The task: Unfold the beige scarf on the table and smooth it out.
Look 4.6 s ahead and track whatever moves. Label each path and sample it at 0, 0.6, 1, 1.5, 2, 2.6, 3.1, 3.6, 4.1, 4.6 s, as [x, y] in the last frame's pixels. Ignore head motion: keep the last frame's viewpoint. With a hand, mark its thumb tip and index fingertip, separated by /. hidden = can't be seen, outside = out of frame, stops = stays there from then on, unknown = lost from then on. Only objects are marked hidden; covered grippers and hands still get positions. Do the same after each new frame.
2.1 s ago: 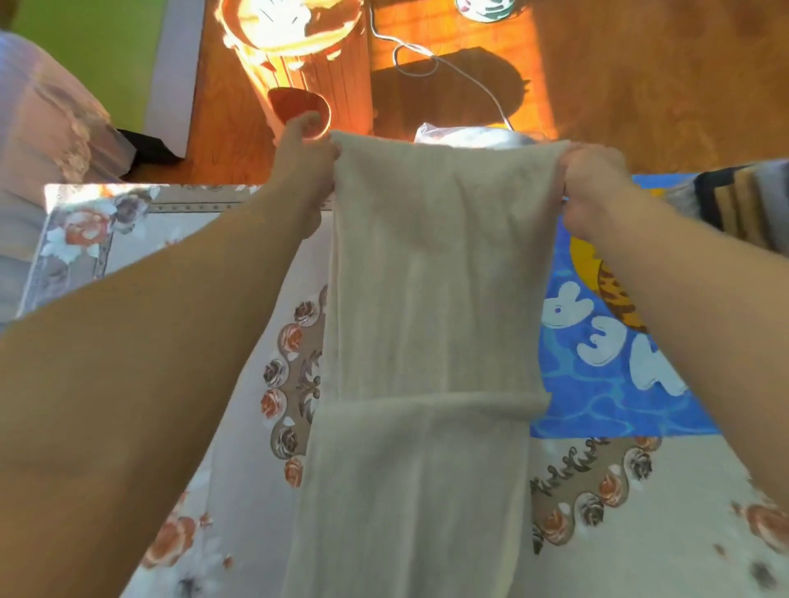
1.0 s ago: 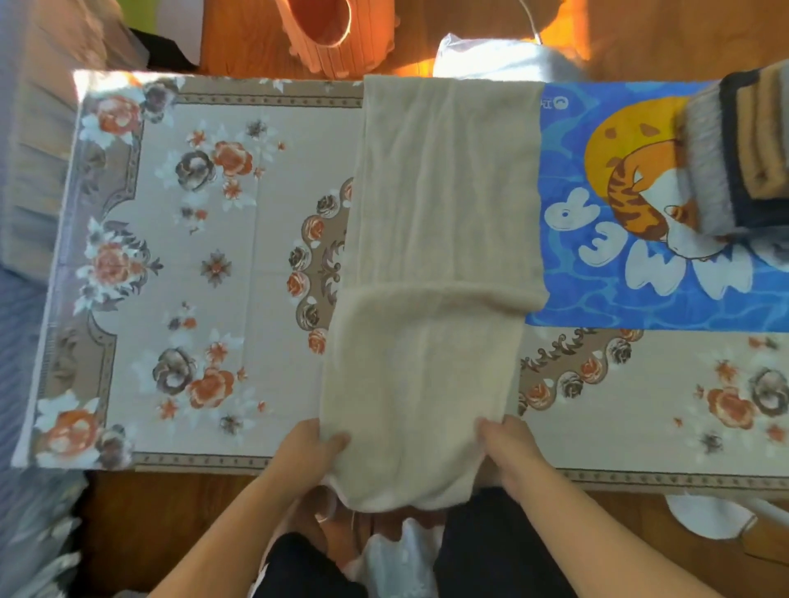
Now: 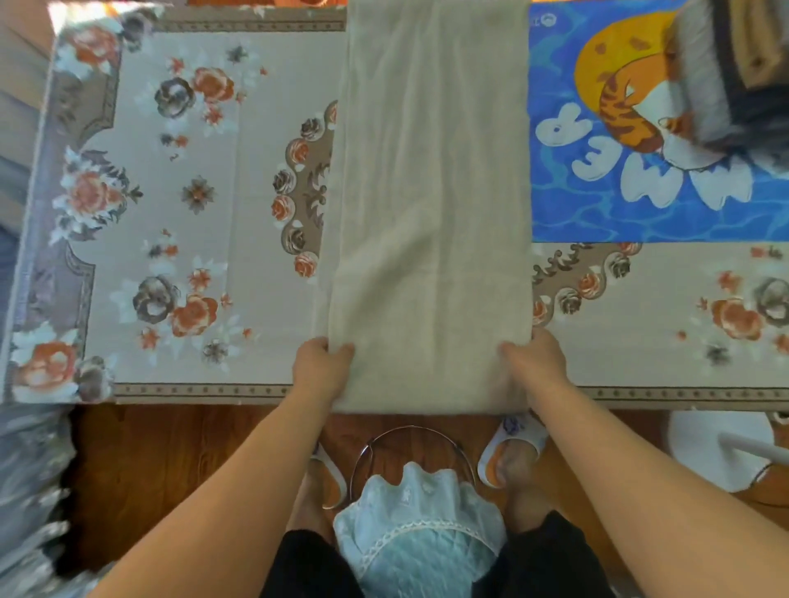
beige fringed scarf: [432, 210] [413, 216] [408, 224] [403, 175] [435, 149] [443, 269] [388, 224] [363, 265] [361, 219] [324, 343]
left hand: [347, 338]/[339, 352] [328, 372]/[281, 369] [295, 326]/[303, 332] [176, 217]/[242, 210] [400, 336]/[471, 371] [127, 386]/[48, 471] [337, 468]/[352, 400] [255, 394]/[245, 413] [186, 382]/[257, 384] [233, 370]/[216, 332]
right hand: [506, 340]/[513, 331] [458, 379]/[477, 368] [484, 334]/[481, 324] [637, 164]/[573, 172] [385, 316]/[368, 347] [788, 239]/[762, 230] [332, 436]/[309, 320] [494, 350]/[452, 280] [524, 344]/[494, 366] unknown

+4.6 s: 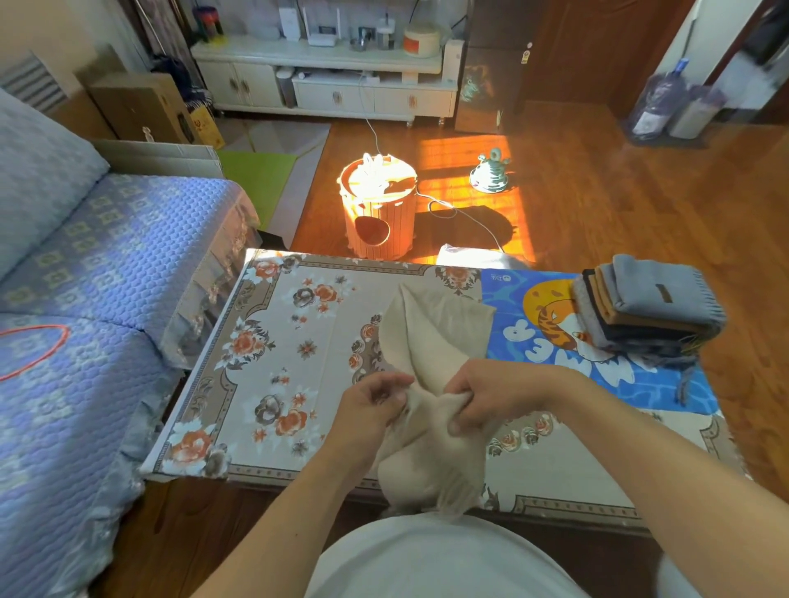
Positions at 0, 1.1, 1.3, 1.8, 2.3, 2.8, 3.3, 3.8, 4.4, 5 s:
beige fringed scarf: [434, 385] [430, 386] [415, 397] [352, 385] [338, 385] [343, 353] [344, 366] [387, 362] [394, 355] [405, 354]
left hand: [402, 400]/[413, 383] [414, 410]/[407, 413] [344, 432]/[349, 407] [212, 410]/[223, 418] [231, 382]/[238, 383] [193, 335]/[189, 330] [370, 327]/[366, 331] [357, 337]/[357, 336] [352, 313]/[345, 312] [349, 313]/[346, 314]
right hand: [455, 425]/[469, 420] [432, 411]/[451, 406] [473, 439]/[458, 428] [467, 386]/[457, 384] [409, 324]/[410, 311] [482, 329]/[491, 320] [471, 344]/[476, 349] [504, 343]/[491, 319] [491, 339]/[502, 337] [529, 333]/[534, 326]

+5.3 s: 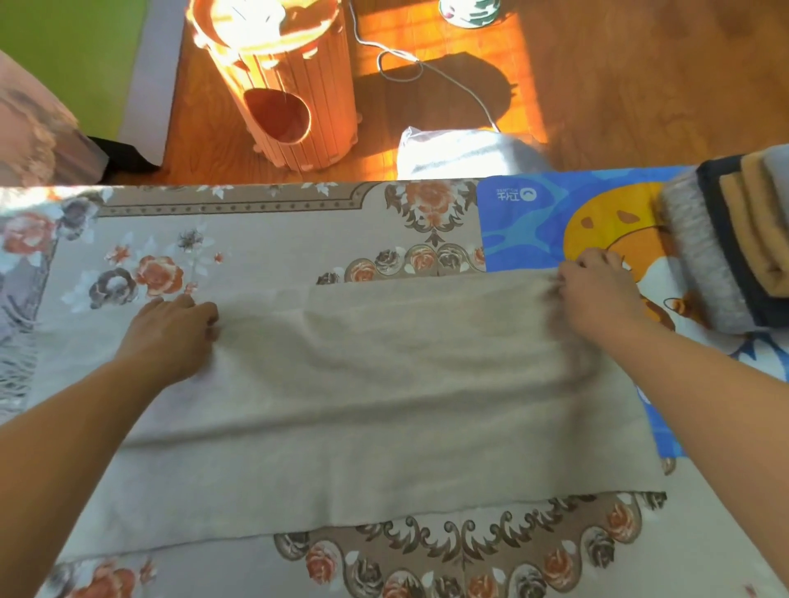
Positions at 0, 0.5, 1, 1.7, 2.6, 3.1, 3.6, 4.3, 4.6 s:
beige fringed scarf: [339, 407] [343, 388] [341, 391] [190, 454] [156, 464] [174, 414] [303, 390] [342, 363] [307, 386]
left hand: [212, 318]/[205, 321] [203, 280]/[196, 278] [103, 504]/[76, 464] outside outside outside [294, 455]/[298, 399] [191, 428]/[181, 436] [235, 501]/[227, 507]
right hand: [576, 292]/[571, 275] [589, 280]/[606, 255] [316, 475]/[312, 417] [88, 308]/[81, 295] [61, 339]/[68, 311] [50, 374]/[48, 339] [462, 493]/[470, 504] [522, 245]/[523, 237] [422, 348]/[419, 359]

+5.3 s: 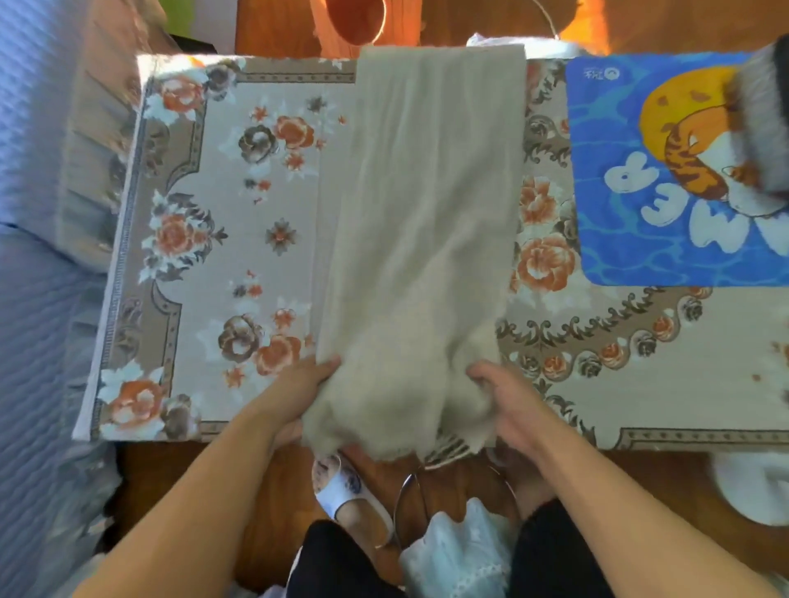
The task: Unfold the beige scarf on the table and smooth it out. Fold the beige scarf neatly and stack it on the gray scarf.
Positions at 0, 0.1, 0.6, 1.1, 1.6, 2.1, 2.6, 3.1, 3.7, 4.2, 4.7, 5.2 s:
beige fringed scarf: [417, 253] [427, 262] [439, 258] [435, 259] [441, 243] [430, 216] [441, 133] [456, 169] [444, 227] [443, 242] [441, 245] [420, 298]
left hand: [343, 354]/[348, 359] [346, 378]/[355, 375] [366, 432]/[356, 434] [342, 415]/[332, 415] [412, 240]/[397, 212] [374, 86]/[360, 45] outside [368, 82]/[377, 58] [349, 296]/[366, 288] [354, 330]/[365, 325] [378, 309]/[351, 308] [293, 280]/[294, 265]
right hand: [463, 375]/[453, 363] [506, 401]/[499, 382] [559, 437]/[564, 440] [522, 387]/[535, 383] [528, 208]/[532, 186] [487, 80]/[503, 49] outside [540, 75]/[555, 45] [530, 310]/[527, 304] [531, 334]/[519, 325] [489, 304]/[484, 272] [447, 373]/[440, 370]

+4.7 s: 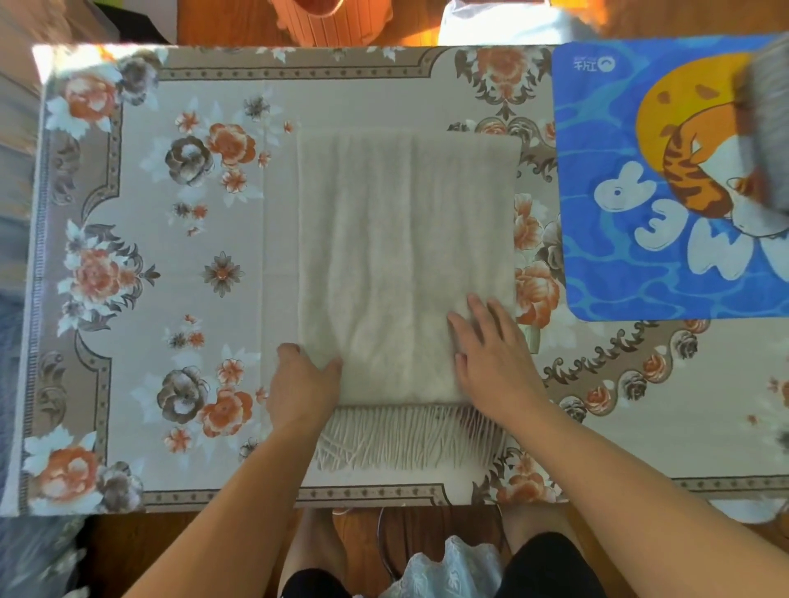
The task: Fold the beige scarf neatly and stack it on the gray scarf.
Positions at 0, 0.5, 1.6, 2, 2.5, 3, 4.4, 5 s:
beige fringed scarf: [407, 281] [382, 349] [361, 327] [352, 336] [358, 328] [362, 327] [365, 304] [368, 307]
left hand: [336, 358]/[306, 356] [235, 330]/[237, 310] [303, 377]/[327, 372] [312, 393]/[320, 392] [353, 450]/[356, 380] [353, 447]/[353, 385] [386, 322]/[370, 275] [402, 361]/[386, 306]
right hand: [461, 350]/[456, 311] [411, 446]/[404, 437] [343, 352]/[360, 286] [393, 349]/[388, 312] [399, 438]/[391, 381] [431, 414]/[398, 374] [412, 291]/[431, 283] [406, 302]/[395, 264]

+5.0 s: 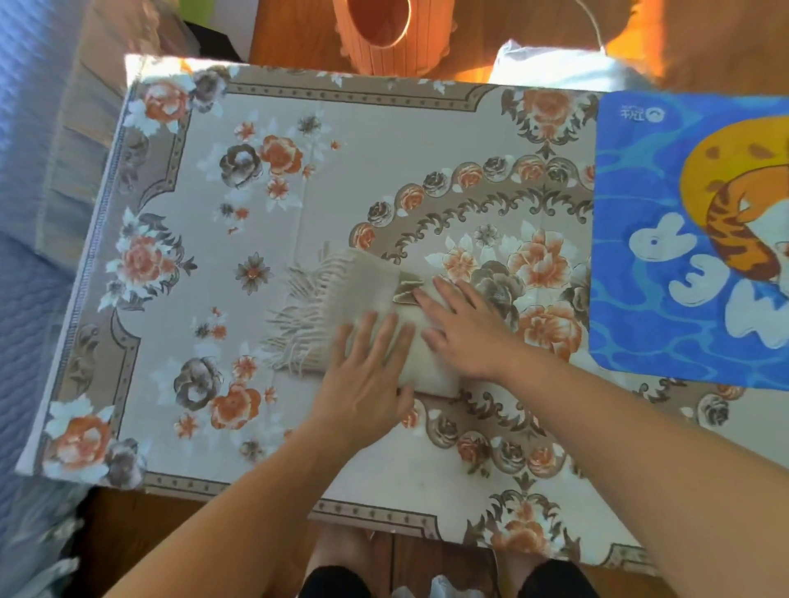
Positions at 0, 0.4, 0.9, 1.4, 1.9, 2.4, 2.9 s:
beige fringed scarf: [385, 323] [369, 317] [350, 299] [463, 279] outside outside outside
left hand: [411, 382]/[403, 325] [315, 359]/[286, 333] [317, 311]/[302, 318] [454, 210]/[389, 192] outside outside outside
right hand: [423, 324]/[418, 285] [377, 386]/[390, 361] [369, 304]/[370, 261] [548, 324]/[508, 346] outside outside outside

